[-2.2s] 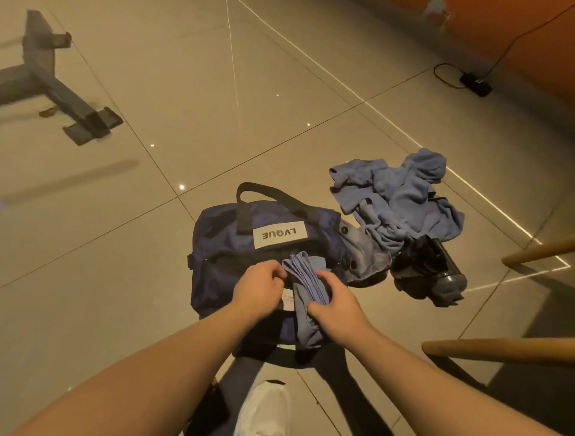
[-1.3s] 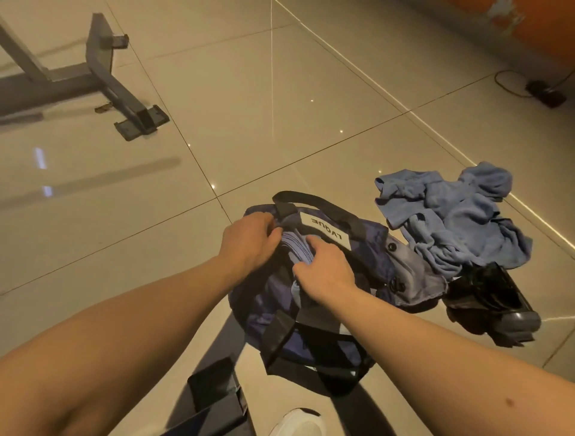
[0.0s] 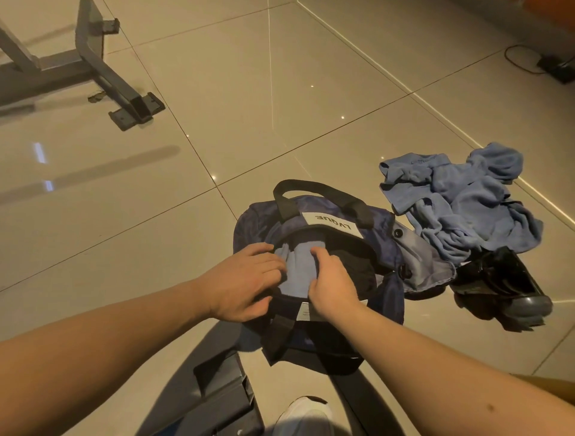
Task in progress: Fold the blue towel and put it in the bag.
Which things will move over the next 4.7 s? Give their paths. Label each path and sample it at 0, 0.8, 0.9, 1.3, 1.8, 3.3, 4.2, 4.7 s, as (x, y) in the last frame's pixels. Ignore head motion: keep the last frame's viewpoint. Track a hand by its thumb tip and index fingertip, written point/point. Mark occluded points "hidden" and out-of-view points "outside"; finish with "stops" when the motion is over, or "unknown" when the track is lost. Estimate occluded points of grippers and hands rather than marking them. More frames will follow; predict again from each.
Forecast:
folded blue towel: (299, 268) (304, 256) (306, 256) (308, 271) (308, 271) (308, 271) (308, 271) hidden
blue towel: (438, 211) (438, 211) (438, 211) (438, 211) (438, 211) outside hidden hidden
navy duffel bag: (319, 274) (319, 274) (319, 273) (318, 277) (331, 279) (383, 286) stops
left hand: (270, 297)/(270, 289) (268, 227)/(269, 222) (272, 229)/(274, 224) (284, 251)/(285, 247) (413, 272)/(409, 274) outside/(574, 135) unknown
right hand: (313, 282)/(311, 248) (272, 273)/(270, 254) (271, 274)/(271, 266) (324, 277)/(330, 247) (458, 302)/(450, 283) outside unknown

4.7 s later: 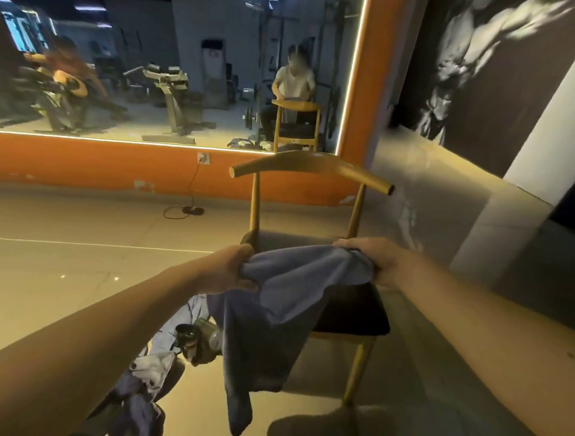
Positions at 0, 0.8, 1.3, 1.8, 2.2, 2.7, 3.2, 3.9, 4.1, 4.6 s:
blue towel: (274, 310) (283, 319) (293, 327) (292, 318) (281, 316) (290, 286) (292, 280) (289, 285) (287, 291) (285, 296)
left hand: (255, 288)/(256, 267) (275, 307)/(282, 247) (266, 270)/(274, 275) (250, 268)/(253, 274) (269, 267)/(268, 287) (244, 238)/(243, 239) (258, 230)/(263, 227) (251, 284)/(240, 271) (243, 315)/(216, 307) (248, 347)/(244, 347)
right hand: (336, 243)/(332, 253) (348, 255)/(350, 262) (347, 263)/(344, 261) (355, 260)/(349, 254) (336, 251)/(335, 256) (335, 225)/(335, 229) (332, 225)/(332, 227) (335, 279)/(333, 277) (338, 333)/(335, 335) (308, 366)/(311, 355)

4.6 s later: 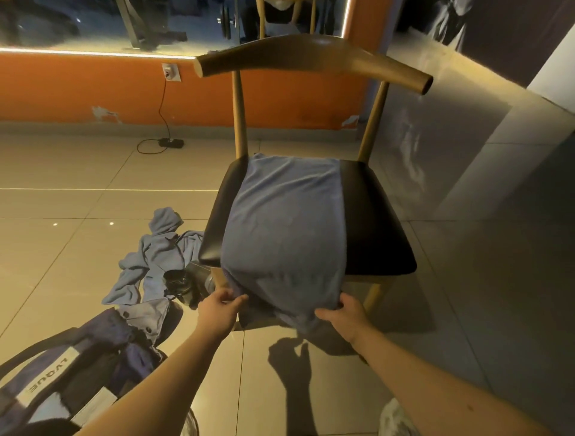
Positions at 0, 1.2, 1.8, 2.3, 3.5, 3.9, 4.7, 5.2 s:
blue towel: (286, 236) (288, 248) (302, 243) (312, 248) (304, 220) (303, 214) (314, 165) (328, 83)
left hand: (245, 297)/(241, 297) (215, 301)/(224, 294) (191, 249)/(197, 253) (218, 213)/(221, 228) (274, 169)/(270, 170) (274, 167)/(274, 164) (252, 95)/(250, 97) outside
right hand: (318, 313)/(320, 300) (368, 330)/(360, 312) (418, 255)/(402, 264) (419, 221)/(407, 227) (344, 176)/(345, 176) (344, 171)/(344, 169) (383, 87)/(384, 84) outside

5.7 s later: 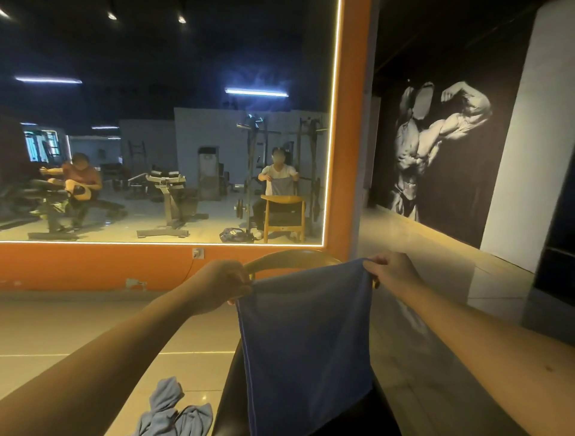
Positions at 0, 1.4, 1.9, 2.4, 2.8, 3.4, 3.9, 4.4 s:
blue towel: (307, 342) (308, 341) (311, 340) (310, 299) (305, 372) (306, 396) (306, 404) (303, 388)
left hand: (250, 285)/(251, 285) (250, 291)/(256, 286) (262, 284)/(262, 287) (266, 285)/(267, 284) (262, 398)/(262, 401) (281, 357)/(280, 351) (284, 354)/(273, 339) outside/(288, 400)
right hand: (365, 263)/(360, 266) (374, 294)/(370, 288) (359, 286)/(360, 285) (355, 281)/(355, 280) (356, 401)/(356, 402) (324, 353)/(325, 343) (316, 354)/(327, 341) outside/(331, 400)

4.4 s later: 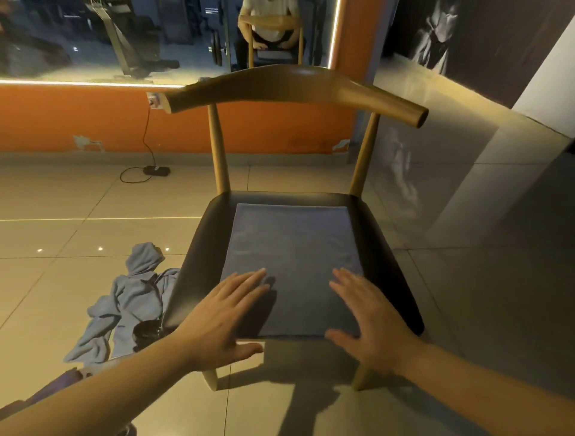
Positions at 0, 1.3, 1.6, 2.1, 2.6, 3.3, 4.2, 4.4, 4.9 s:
blue towel: (292, 268) (291, 249) (290, 250) (286, 249) (291, 251) (301, 273) (300, 295) (303, 280) (293, 268)
left hand: (264, 345)/(268, 282) (238, 210)/(238, 216) (242, 216)/(238, 219) (278, 247)/(259, 221) (289, 251)/(283, 226) (307, 367)/(311, 316) (292, 312)/(298, 313) (270, 267)/(268, 262) (251, 240)/(251, 239)
right hand: (327, 330)/(331, 281) (341, 216)/(337, 225) (333, 218)/(333, 223) (301, 232)/(305, 213) (320, 225)/(320, 207) (355, 285)/(355, 279) (352, 319)/(341, 310) (341, 266)/(327, 267) (319, 229)/(317, 245)

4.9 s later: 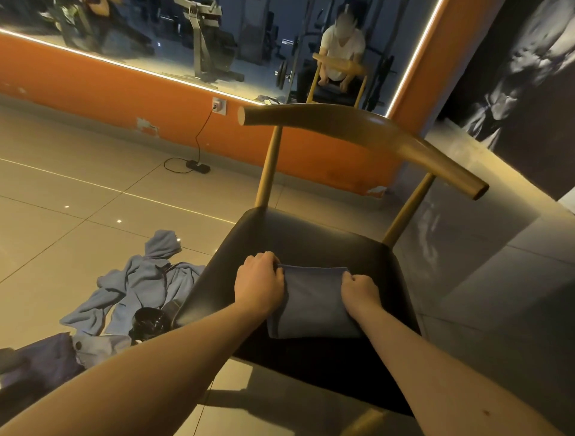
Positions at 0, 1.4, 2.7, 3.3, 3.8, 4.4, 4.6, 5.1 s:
blue towel: (312, 302) (317, 335) outside outside outside outside outside outside
navy duffel bag: (38, 370) (38, 370) (38, 370) outside outside outside outside outside
left hand: (280, 263)/(279, 261) (298, 318)/(277, 299) outside outside outside outside outside outside
right hand: (348, 270)/(341, 286) (340, 352)/(357, 353) outside outside outside outside outside outside

